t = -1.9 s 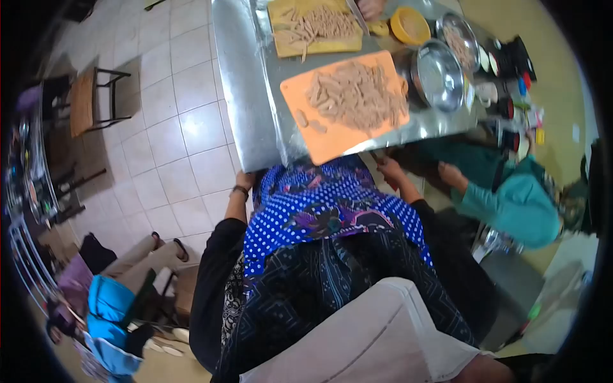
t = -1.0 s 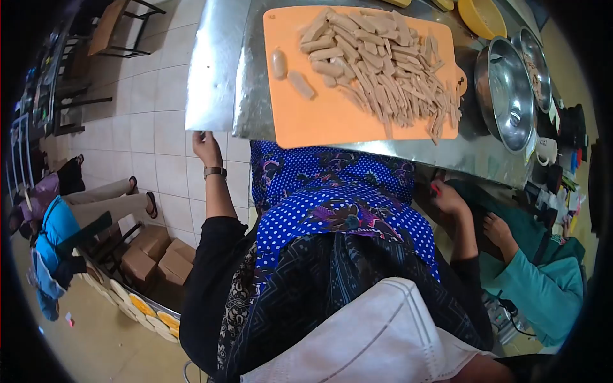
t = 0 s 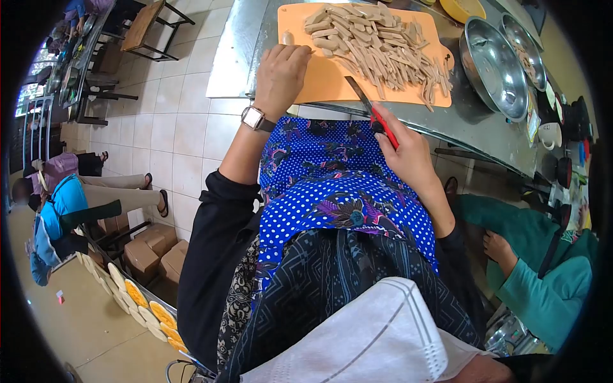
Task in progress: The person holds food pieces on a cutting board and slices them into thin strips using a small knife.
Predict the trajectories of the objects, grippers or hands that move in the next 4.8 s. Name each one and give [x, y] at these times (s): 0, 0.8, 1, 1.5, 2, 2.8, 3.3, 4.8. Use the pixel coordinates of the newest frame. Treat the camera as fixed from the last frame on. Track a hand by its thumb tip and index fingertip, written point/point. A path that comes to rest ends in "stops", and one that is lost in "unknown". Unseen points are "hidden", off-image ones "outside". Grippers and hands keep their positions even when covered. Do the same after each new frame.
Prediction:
small red-handled knife: [373, 112] [374, 106] [375, 105] [370, 99] [372, 103] [376, 114] [367, 100] [358, 97]
beige sausage piece: [320, 64] [345, 77] [347, 77] [352, 78] [352, 78] [352, 81] hidden hidden
short rounded sausage piece: [288, 39] [288, 39] [288, 39] [288, 39] [288, 39] [288, 39] [288, 39] [337, 79]
left hand: [310, 59]/[310, 47] [343, 85]/[344, 73] [344, 83]/[345, 76] [348, 77]/[349, 72] [348, 75]/[347, 71] [347, 76]/[346, 71] [347, 78]/[346, 74] [332, 74]/[333, 68]
right hand: [379, 136]/[377, 102] [381, 131]/[376, 96] [383, 130]/[378, 93] [379, 124]/[373, 89] [383, 137]/[378, 101] [386, 142]/[381, 108] [375, 119]/[367, 86] [373, 124]/[361, 90]

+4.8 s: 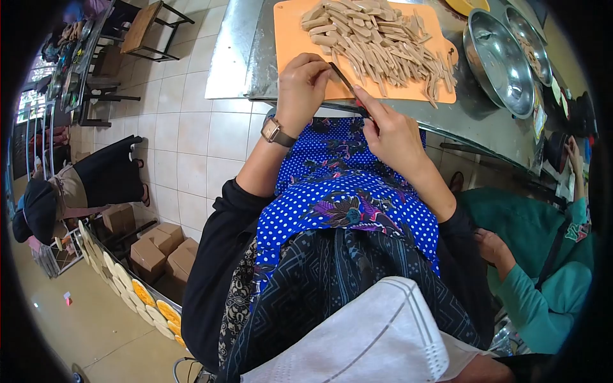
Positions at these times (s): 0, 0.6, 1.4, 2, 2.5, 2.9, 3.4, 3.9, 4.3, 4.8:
small red-handled knife: [354, 95] [345, 83] [355, 96] [343, 87] [351, 106] [373, 90] [357, 93] [355, 102] [340, 90] [348, 101]
beige sausage piece: hidden hidden hidden hidden hidden [322, 30] [327, 79] stops
left hand: [327, 71]/[327, 65] [328, 73]/[326, 68] [324, 75]/[324, 70] [323, 76]/[322, 70] [323, 41]/[330, 33] [322, 38]/[324, 27] [321, 79]/[318, 75] stops
right hand: [371, 123]/[357, 87] [367, 112]/[348, 78] [374, 125]/[357, 90] [363, 113]/[346, 79] [366, 129]/[352, 93] [383, 113]/[375, 79] [371, 119]/[358, 84] [369, 126]/[356, 90] [354, 122]/[345, 84] [365, 130]/[351, 95]

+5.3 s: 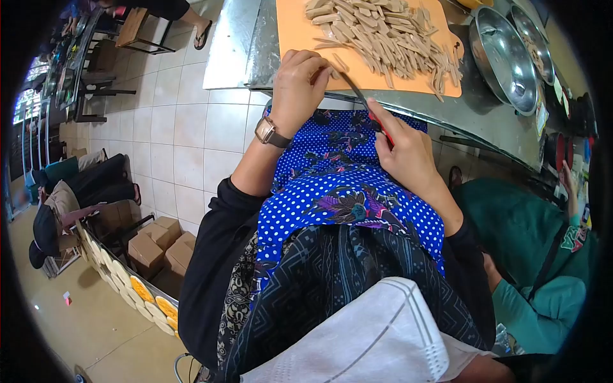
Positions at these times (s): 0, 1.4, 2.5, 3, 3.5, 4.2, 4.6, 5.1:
small red-handled knife: [368, 107] [374, 79] [362, 91] [374, 102] [369, 102] [369, 105] [352, 95] [378, 82]
right hand: [379, 136]/[369, 99] [386, 104]/[377, 71] [377, 121]/[367, 83] [386, 132]/[377, 94] [383, 132]/[372, 96] [380, 132]/[371, 95] [368, 123]/[354, 89] [389, 108]/[382, 74]

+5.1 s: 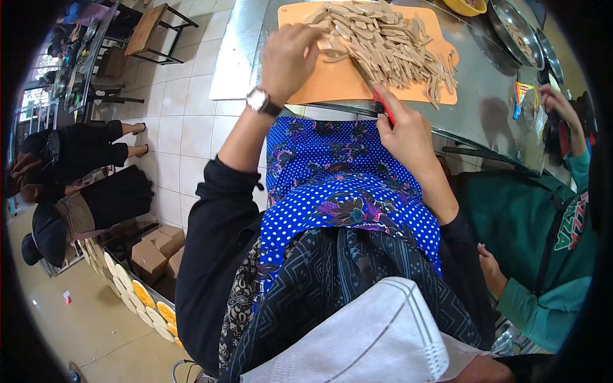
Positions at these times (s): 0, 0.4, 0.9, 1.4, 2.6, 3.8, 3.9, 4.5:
small red-handled knife: [373, 92] [362, 99] [354, 89] [361, 98] [369, 111] [360, 88] [359, 93] [366, 89]
beige sausage piece: [321, 31] [340, 79] [341, 81] [341, 81] [339, 84] hidden hidden hidden
left hand: [315, 43]/[320, 36] [334, 82]/[336, 74] [336, 78]/[334, 73] [335, 78]/[334, 75] [333, 79]/[332, 75] [336, 51]/[348, 40] [336, 50]/[347, 39] [345, 26]/[344, 17]
right hand: [385, 117]/[376, 84] [376, 128]/[363, 93] [371, 118]/[358, 83] [377, 123]/[363, 88] [383, 139]/[373, 104] [374, 117]/[362, 84] [373, 121]/[362, 86] [377, 116]/[366, 85]

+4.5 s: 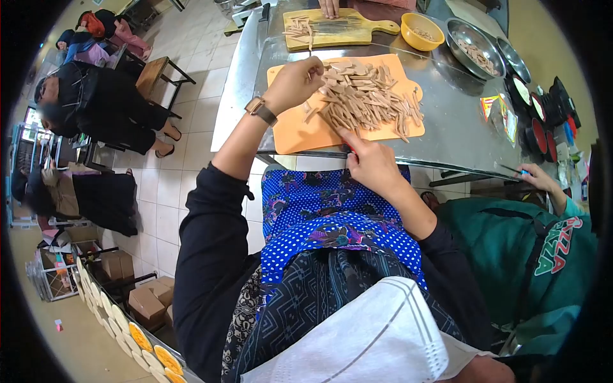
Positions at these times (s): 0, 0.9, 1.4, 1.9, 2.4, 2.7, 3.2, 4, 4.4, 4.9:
small red-handled knife: [341, 134] [338, 133] [335, 144] [327, 139] [332, 145] [339, 153] [332, 147] [326, 147] [345, 136] [339, 134]
beige sausage piece: hidden hidden [304, 99] [304, 99] [304, 99] [304, 99] [304, 99] [311, 101] [307, 107] [304, 114]
left hand: [320, 83]/[319, 75] [311, 127]/[304, 122] [313, 132]/[314, 127] [312, 132]/[313, 126] [311, 130]/[311, 126] [311, 131]/[310, 127] [312, 133]/[311, 131] [302, 100]/[308, 93] [309, 117]/[308, 111] [308, 120]/[307, 107]
right hand: [353, 157]/[341, 131] [350, 149]/[338, 120] [348, 164]/[335, 134] [344, 162]/[329, 133] [347, 166]/[332, 136] [353, 175]/[340, 146] [347, 168]/[333, 138] [344, 170]/[329, 143] [355, 157]/[346, 131] [350, 156]/[341, 128]

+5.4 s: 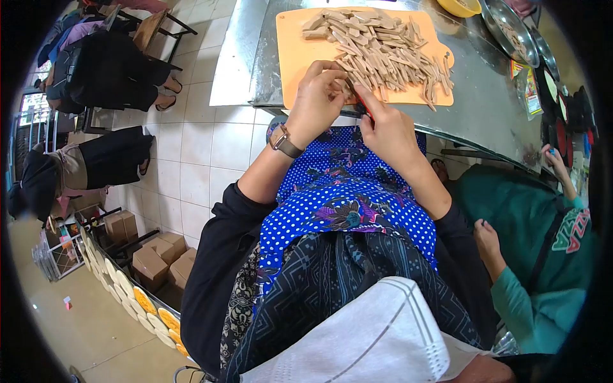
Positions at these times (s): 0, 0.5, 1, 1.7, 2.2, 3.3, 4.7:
small red-handled knife: [356, 92] [362, 103] [376, 118] [375, 117] [360, 103] [441, 79] [488, 27]
left hand: [341, 91]/[347, 76] [342, 86]/[342, 81] [341, 86]/[339, 82] [341, 86]/[337, 82] [339, 85]/[338, 82] [339, 76]/[337, 72] [342, 77]/[342, 73]
right hand: [366, 118]/[359, 86] [376, 128]/[364, 93] [387, 145]/[378, 109] [388, 145]/[377, 109] [376, 128]/[363, 96] [446, 99]/[448, 76] [487, 45]/[495, 33]

